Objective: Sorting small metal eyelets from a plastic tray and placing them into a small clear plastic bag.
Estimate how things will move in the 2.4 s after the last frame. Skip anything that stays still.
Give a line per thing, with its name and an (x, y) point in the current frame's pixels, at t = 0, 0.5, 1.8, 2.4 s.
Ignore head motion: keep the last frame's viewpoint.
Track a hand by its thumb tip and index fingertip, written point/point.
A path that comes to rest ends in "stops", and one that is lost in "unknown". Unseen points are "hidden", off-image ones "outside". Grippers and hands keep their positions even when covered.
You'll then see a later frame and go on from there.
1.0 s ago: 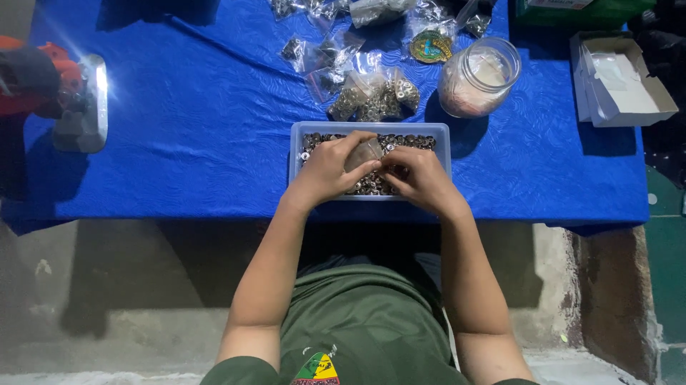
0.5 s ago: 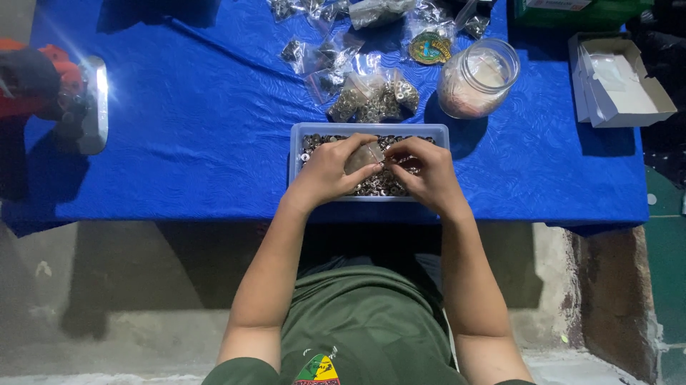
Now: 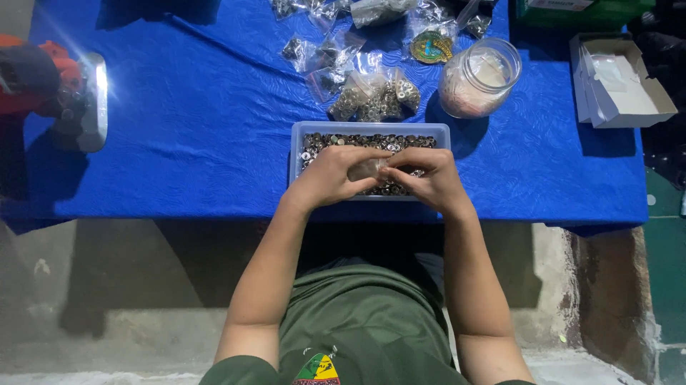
small clear plastic bag: (367, 169) (362, 155) stops
left hand: (379, 182)/(390, 155) (365, 166)/(376, 132) (378, 171)/(378, 140) (377, 172)/(378, 142)
right hand: (378, 170)/(379, 168) (383, 161)/(386, 159) (389, 154)/(388, 150) (384, 161)/(390, 149)

